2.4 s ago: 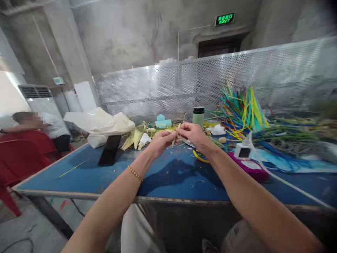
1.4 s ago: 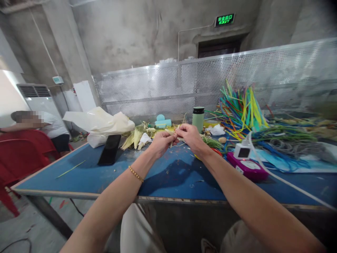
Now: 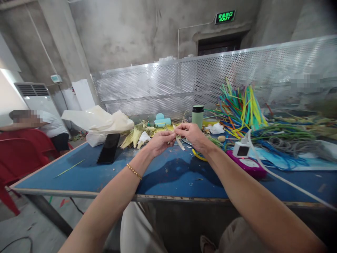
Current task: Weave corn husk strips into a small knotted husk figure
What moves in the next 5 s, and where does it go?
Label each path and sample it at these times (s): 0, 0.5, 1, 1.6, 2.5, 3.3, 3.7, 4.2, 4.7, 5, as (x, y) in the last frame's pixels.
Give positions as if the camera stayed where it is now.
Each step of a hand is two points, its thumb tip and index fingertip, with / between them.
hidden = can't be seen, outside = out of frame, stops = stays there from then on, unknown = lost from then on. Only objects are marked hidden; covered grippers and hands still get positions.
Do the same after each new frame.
knotted pale corn husk strips: (176, 135) (176, 136) (176, 136) (174, 132) (172, 130) (171, 130) (171, 130) (171, 131) (174, 134) (174, 135)
left hand: (178, 136)/(175, 138) (178, 137)/(176, 139) (179, 139)/(176, 141) (173, 132)/(171, 132) (175, 132)/(173, 137) (173, 131)/(172, 135) (173, 130)/(171, 134) (172, 129)/(173, 132) (176, 133)/(176, 138) (177, 134)/(176, 140)
right hand: (173, 130)/(177, 133) (174, 130)/(177, 134) (173, 131)/(175, 134) (175, 123)/(179, 132) (172, 132)/(174, 135) (174, 132)/(175, 137) (172, 132)/(176, 137) (174, 133)/(177, 137) (173, 129)/(176, 135) (172, 130)/(177, 134)

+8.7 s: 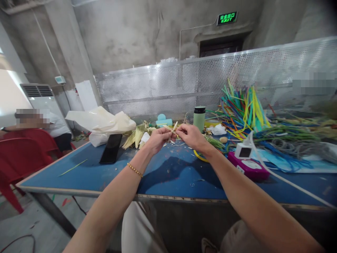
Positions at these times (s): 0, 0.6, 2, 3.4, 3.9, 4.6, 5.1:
left hand: (175, 134)/(174, 135) (177, 134)/(177, 136) (178, 134)/(176, 137) (174, 133)/(172, 137) (170, 132)/(167, 137) (176, 132)/(177, 130) (173, 128)/(175, 128)
right hand: (177, 132)/(178, 136) (175, 128)/(180, 133) (177, 126)/(181, 132) (175, 131)/(177, 128) (171, 136)/(171, 136) (172, 132)/(173, 133) (173, 131)/(173, 133)

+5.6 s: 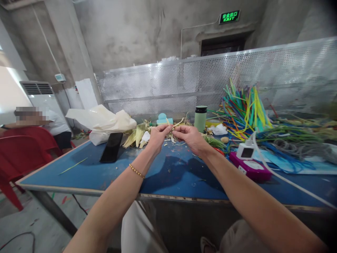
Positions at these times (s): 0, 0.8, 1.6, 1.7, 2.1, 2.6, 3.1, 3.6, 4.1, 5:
left hand: (174, 127)/(174, 127) (174, 130)/(174, 130) (176, 131)/(175, 134) (175, 130)/(176, 132) (178, 132)/(177, 134) (177, 131)/(177, 134) (176, 130)/(174, 132) (181, 130)/(176, 131) (178, 132)/(177, 133) (176, 132)/(174, 134)
right hand: (172, 133)/(174, 135) (175, 132)/(177, 138) (177, 130)/(175, 131) (177, 129)/(176, 129) (177, 128)/(176, 131) (177, 128)/(176, 130) (182, 125)/(180, 125) (176, 130)/(176, 126) (177, 128)/(176, 129) (178, 130)/(174, 129)

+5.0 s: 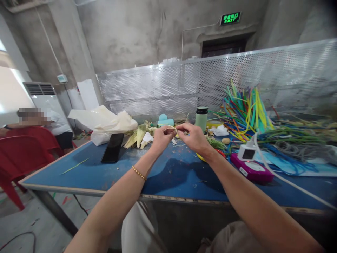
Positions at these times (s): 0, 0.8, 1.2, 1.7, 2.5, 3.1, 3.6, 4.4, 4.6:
right hand: (179, 131)/(175, 130) (178, 132)/(177, 133) (178, 130)/(180, 134) (178, 131)/(176, 132) (177, 130)/(178, 130) (179, 131)/(179, 133) stops

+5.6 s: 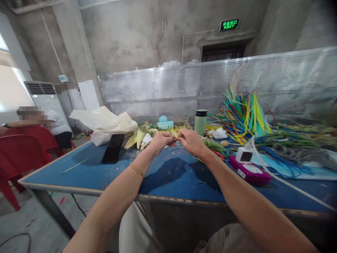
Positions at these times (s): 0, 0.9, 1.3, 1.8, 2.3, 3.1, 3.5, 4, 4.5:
left hand: (174, 141)/(176, 142) (175, 140)/(176, 142) (177, 143)/(173, 147) (177, 142)/(176, 141) (181, 143)/(180, 144) (179, 144)/(179, 145) (186, 142)/(185, 143) (185, 138)/(184, 143) (181, 141)/(180, 145)

